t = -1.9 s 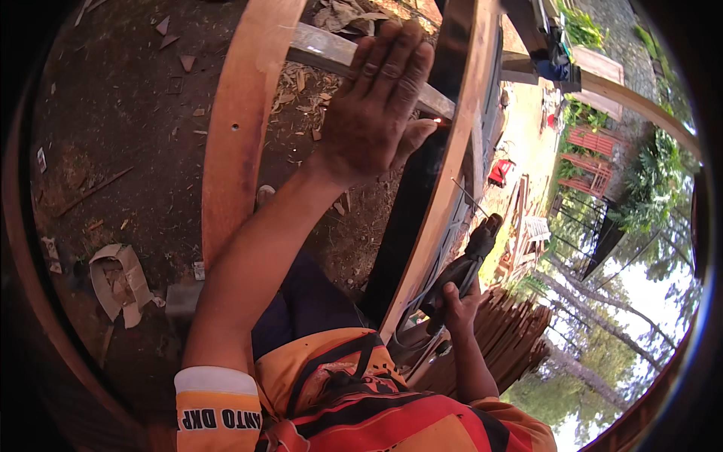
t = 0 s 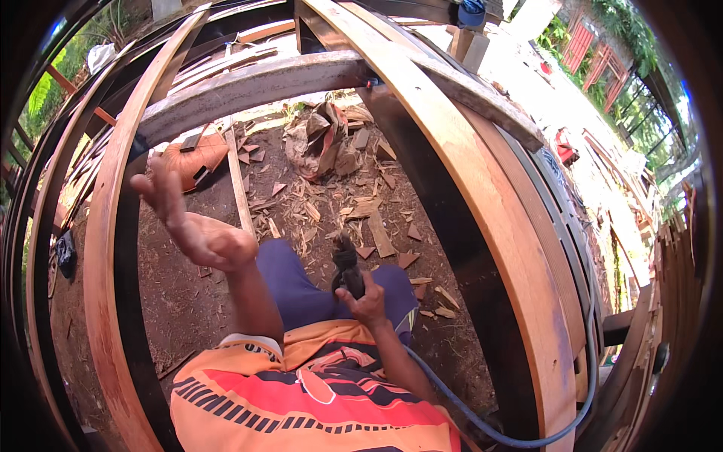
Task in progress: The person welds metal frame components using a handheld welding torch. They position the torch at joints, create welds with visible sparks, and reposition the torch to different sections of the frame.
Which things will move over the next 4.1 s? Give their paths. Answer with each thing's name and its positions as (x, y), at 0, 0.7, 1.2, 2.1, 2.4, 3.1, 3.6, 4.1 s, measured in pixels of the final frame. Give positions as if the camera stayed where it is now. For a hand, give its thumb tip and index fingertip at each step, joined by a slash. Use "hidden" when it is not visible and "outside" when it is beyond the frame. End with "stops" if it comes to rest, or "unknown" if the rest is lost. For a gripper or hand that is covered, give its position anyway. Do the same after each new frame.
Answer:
black welding torch (electrode holder): (349, 271) (370, 187) (379, 175) (377, 171) (378, 169) (374, 158) stops
left hand: (195, 232)/(148, 164) (401, 227)/(413, 179) (395, 205)/(399, 138) (394, 189)/(405, 127) (396, 185)/(406, 126) (391, 181)/(400, 118) (381, 192)/(383, 113) (380, 188)/(361, 67)
right hand: (333, 293)/(351, 276) (359, 204)/(379, 169) (366, 195)/(368, 172) (370, 193)/(365, 182) (370, 190)/(367, 179) (366, 186)/(365, 171) (366, 195)/(367, 175) (366, 195)/(375, 169)

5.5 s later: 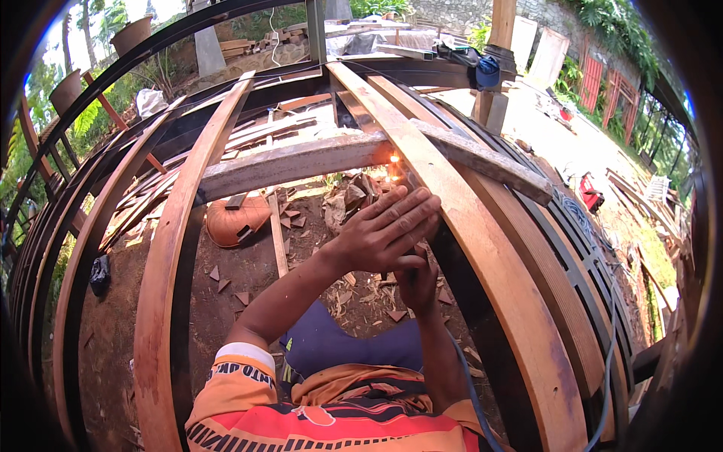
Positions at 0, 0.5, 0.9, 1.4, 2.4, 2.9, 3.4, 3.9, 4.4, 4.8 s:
black welding torch (electrode holder): (409, 249) (403, 235) (406, 234) (404, 231) (405, 237) (405, 234) (403, 229) (401, 234) (404, 230) (407, 230)
left hand: (424, 263)/(426, 205) (410, 245)/(410, 196) (411, 240)/(416, 196) (409, 231)/(415, 185) (410, 241)/(414, 198) (410, 236)/(417, 193) (407, 237)/(413, 185) (408, 242)/(411, 197) (412, 236)/(418, 188) (414, 226)/(421, 186)
right hand: (394, 266)/(402, 243) (400, 258)/(395, 246) (400, 256)/(395, 243) (400, 252)/(393, 239) (396, 258)/(399, 242) (398, 255)/(395, 239) (400, 249)/(395, 234) (394, 259)/(396, 243) (399, 253)/(398, 233) (405, 245)/(400, 233)

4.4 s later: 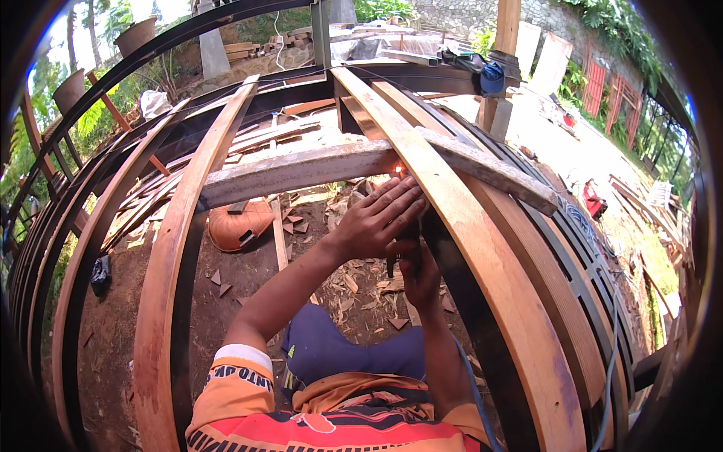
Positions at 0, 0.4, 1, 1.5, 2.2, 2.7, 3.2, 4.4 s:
black welding torch (electrode holder): (409, 240) (411, 239) (418, 311) (409, 315) (420, 263) (414, 237) (416, 239) (405, 242)
left hand: (417, 245)/(424, 197) (419, 235)/(427, 195) (339, 197)/(300, 148) (331, 189)/(293, 152) (345, 179)/(302, 154) (338, 151)/(300, 159) (403, 257)/(399, 189) (415, 245)/(413, 198)
right hand: (404, 263)/(402, 242) (409, 254)/(405, 242) (413, 334)/(417, 313) (402, 341)/(406, 318) (407, 291)/(418, 267) (401, 264)/(412, 247) (402, 263)/(415, 240) (393, 260)/(420, 236)

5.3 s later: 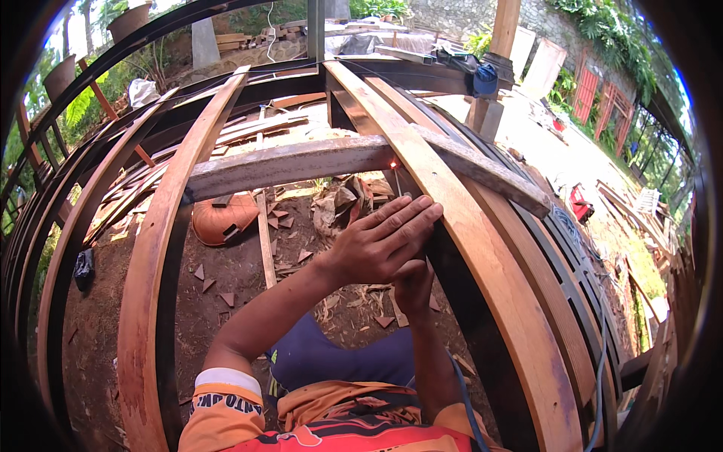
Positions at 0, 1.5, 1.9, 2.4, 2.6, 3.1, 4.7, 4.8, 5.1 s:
black welding torch (electrode holder): (409, 255) (425, 258) (416, 237) (416, 248) (413, 246) (405, 234) (411, 241) (410, 239) (408, 233)
left hand: (422, 263)/(422, 226) (435, 239)/(441, 212) (429, 235)/(443, 200) (426, 235)/(442, 205) (425, 226)/(436, 199) (417, 220)/(421, 174) (419, 213)/(424, 187) (419, 213)/(423, 183) (420, 216)/(427, 177)
right hand: (394, 262)/(398, 266) (409, 247)/(411, 248) (404, 239)/(407, 241) (400, 242)/(407, 242) (399, 237)/(408, 230) (390, 240)/(400, 225) (397, 239)/(410, 234) (396, 238)/(409, 232) (394, 236)/(406, 228)

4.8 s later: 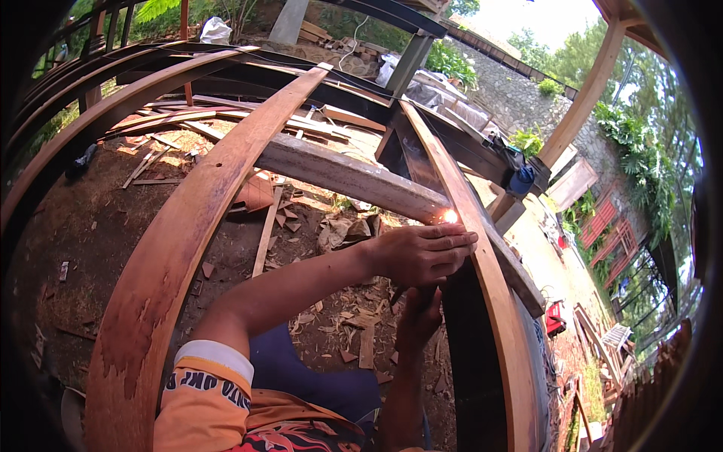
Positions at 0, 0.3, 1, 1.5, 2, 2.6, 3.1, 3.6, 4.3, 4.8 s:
left hand: (447, 275)/(463, 253) (448, 279)/(469, 249) (448, 273)/(469, 264) (447, 268)/(461, 261) (447, 267)/(464, 255) (441, 281)/(464, 270) (443, 277)/(460, 269) (440, 270)/(461, 263) (422, 282)/(445, 271) (440, 280)/(448, 275)
right hand: (413, 288)/(421, 287) (414, 286)/(422, 283) (415, 287)/(428, 277) (416, 283)/(424, 273) (416, 282)/(418, 278) (416, 289)/(425, 281) (423, 283)/(428, 273) (423, 281)/(422, 272) (405, 288)/(416, 274) (419, 286)/(424, 281)

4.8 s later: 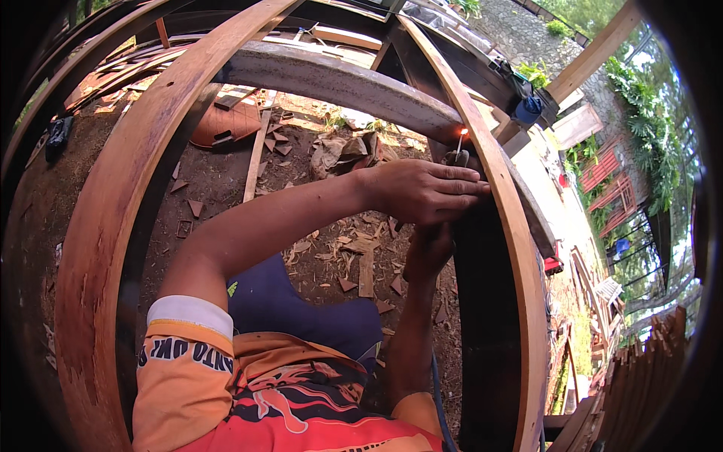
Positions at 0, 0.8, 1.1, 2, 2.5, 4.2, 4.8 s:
black welding torch (electrode holder): (438, 217) (439, 218) (439, 218) (445, 212) (444, 211) (381, 314) (377, 329)
left hand: (449, 208)/(459, 202) (449, 210)/(469, 201) (448, 209)/(469, 200) (452, 210)/(470, 199) (449, 208)/(468, 198) (381, 139)/(360, 88) (384, 131)/(359, 78)
right hand: (424, 213)/(429, 207) (426, 211)/(434, 201) (426, 213)/(434, 200) (428, 212)/(435, 205) (428, 209)/(438, 202) (365, 332)/(373, 321) (360, 351)/(357, 335)

